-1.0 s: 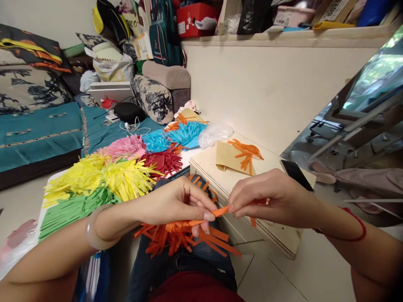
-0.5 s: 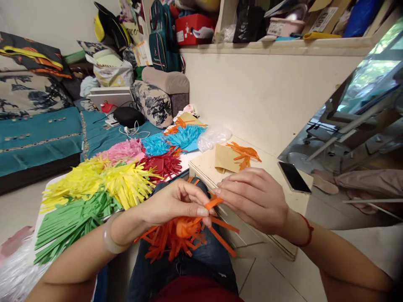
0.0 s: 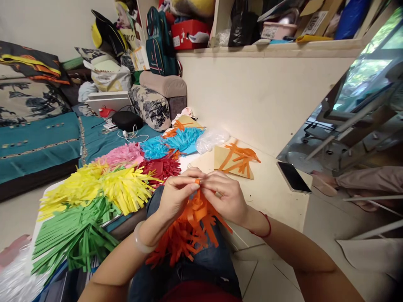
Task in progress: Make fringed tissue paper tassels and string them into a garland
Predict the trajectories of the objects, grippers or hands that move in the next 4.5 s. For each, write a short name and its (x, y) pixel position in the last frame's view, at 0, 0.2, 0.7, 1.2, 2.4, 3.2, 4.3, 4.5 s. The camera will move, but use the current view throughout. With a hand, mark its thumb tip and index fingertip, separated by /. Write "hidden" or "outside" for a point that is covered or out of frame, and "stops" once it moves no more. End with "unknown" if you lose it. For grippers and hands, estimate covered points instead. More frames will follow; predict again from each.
orange tissue paper tassel: (196, 210) (197, 210) (194, 194) (184, 178) (190, 198) (192, 211) (198, 207) (199, 206)
left hand: (199, 185)/(199, 181) (201, 180)/(201, 177) (193, 169)/(192, 161) (181, 159)/(182, 165) (200, 177)/(202, 179) (201, 189)/(204, 194) (209, 191)/(211, 189) (209, 190)/(210, 195)
right hand: (204, 186)/(197, 191) (201, 186)/(195, 195) (194, 176)/(192, 183) (203, 137)/(206, 132) (210, 172)/(205, 176) (213, 187)/(213, 192) (215, 189)/(217, 187) (216, 187)/(218, 187)

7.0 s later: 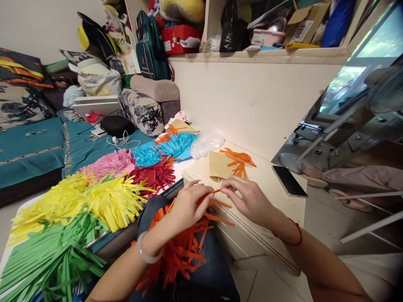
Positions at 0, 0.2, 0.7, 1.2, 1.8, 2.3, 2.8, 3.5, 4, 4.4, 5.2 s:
orange tissue paper tassel: (201, 210) (203, 209) (236, 155) (231, 165) (224, 163) (231, 157) (234, 155) stops
tan folded paper sheet: (222, 165) (222, 165) (223, 169) (206, 128) (212, 138) stops
stack of blue fringed tissue paper: (179, 145) (179, 145) (179, 145) (179, 145) (178, 144) (170, 127) (160, 127) (179, 139) (179, 139) (179, 139) (165, 122)
left hand: (211, 194)/(216, 194) (214, 191)/(218, 191) (214, 165)/(211, 170) (198, 128)/(197, 131) (190, 157)/(187, 154) (161, 118)/(162, 124) (158, 108)/(157, 110) unknown
right hand: (224, 187)/(222, 191) (219, 186)/(218, 188) (251, 150)/(251, 154) (246, 164)/(245, 167) (228, 172)/(229, 161) (233, 158)/(233, 151) (228, 162)/(226, 155) (225, 166)/(222, 160) (225, 167)/(221, 161) (224, 168)/(220, 163) (226, 163)/(222, 157)

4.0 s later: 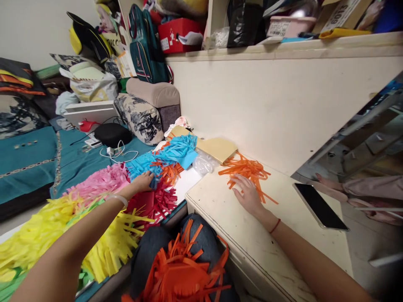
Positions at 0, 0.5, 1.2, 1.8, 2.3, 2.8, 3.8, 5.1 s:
stack of blue fringed tissue paper: (179, 152) (179, 152) (162, 135) (270, 262) (255, 279) (258, 290) outside (259, 295)
left hand: (151, 188)/(153, 178) (154, 170)/(153, 167) (161, 133)/(159, 133) (252, 236)/(232, 201) (259, 243)/(239, 212) (267, 259)/(245, 222) (265, 267)/(262, 240) (257, 271)/(240, 230)
right hand: (235, 188)/(230, 180) (234, 189)/(228, 183) (237, 186)/(232, 178) (237, 233)/(241, 212) (253, 266)/(252, 229) (261, 286)/(260, 246) outside/(278, 256) (262, 281)/(270, 263)

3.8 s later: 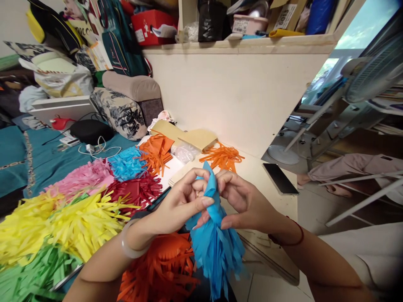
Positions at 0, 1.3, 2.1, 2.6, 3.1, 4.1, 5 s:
stack of blue fringed tissue paper: (214, 228) (208, 218) (212, 224) (216, 223) (215, 224) (210, 197) (200, 206)
left hand: (212, 199)/(213, 185) (205, 201)/(201, 185) (214, 203)/(208, 205) (219, 204)/(211, 205) (219, 201)/(211, 205) (209, 189)/(203, 179) (188, 195)/(208, 176)
right hand: (222, 230)/(223, 193) (212, 211)/(216, 198) (215, 206)/(220, 200) (217, 204)/(221, 198) (222, 212)/(222, 197) (219, 177)/(217, 176) (221, 163)/(204, 159)

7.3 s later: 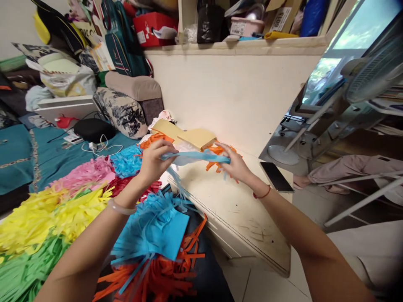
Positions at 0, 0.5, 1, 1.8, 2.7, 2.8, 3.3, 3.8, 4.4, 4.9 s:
single blue fringed tissue sheet: (194, 157) (217, 194) (223, 196) (220, 196) (221, 191) (222, 191) (219, 190) (217, 190) (216, 189) (218, 187)
left hand: (180, 157)/(180, 156) (212, 202)/(210, 206) (212, 204)/(210, 208) (215, 212)/(219, 203) (217, 196)/(218, 188) (217, 200)/(219, 191) (216, 193)/(216, 194) (205, 190)/(204, 193) (207, 185)/(208, 184) (213, 189)/(211, 190)
right hand: (220, 165)/(213, 147) (232, 206)/(225, 186) (267, 194)/(256, 184) (227, 209)/(222, 203) (226, 188)/(230, 193) (226, 188)/(229, 192) (222, 196)/(219, 189) (228, 190)/(228, 194) (226, 187)/(226, 187) (218, 189)/(221, 189)

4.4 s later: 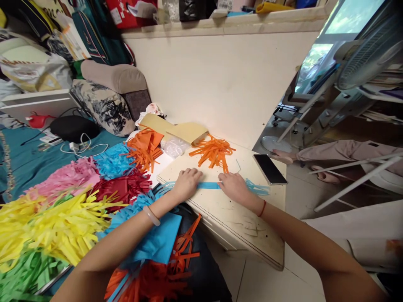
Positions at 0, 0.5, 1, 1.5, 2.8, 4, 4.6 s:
left hand: (199, 182)/(200, 181) (206, 186)/(205, 186) (200, 188)/(198, 190) (196, 182)/(194, 185) (205, 184)/(203, 186) stops
right hand: (219, 182)/(220, 182) (212, 186)/(214, 185) (219, 188)/(218, 190) (221, 184)/(222, 187) (208, 183)/(210, 186) (213, 181)/(214, 186) (216, 186)/(213, 185)

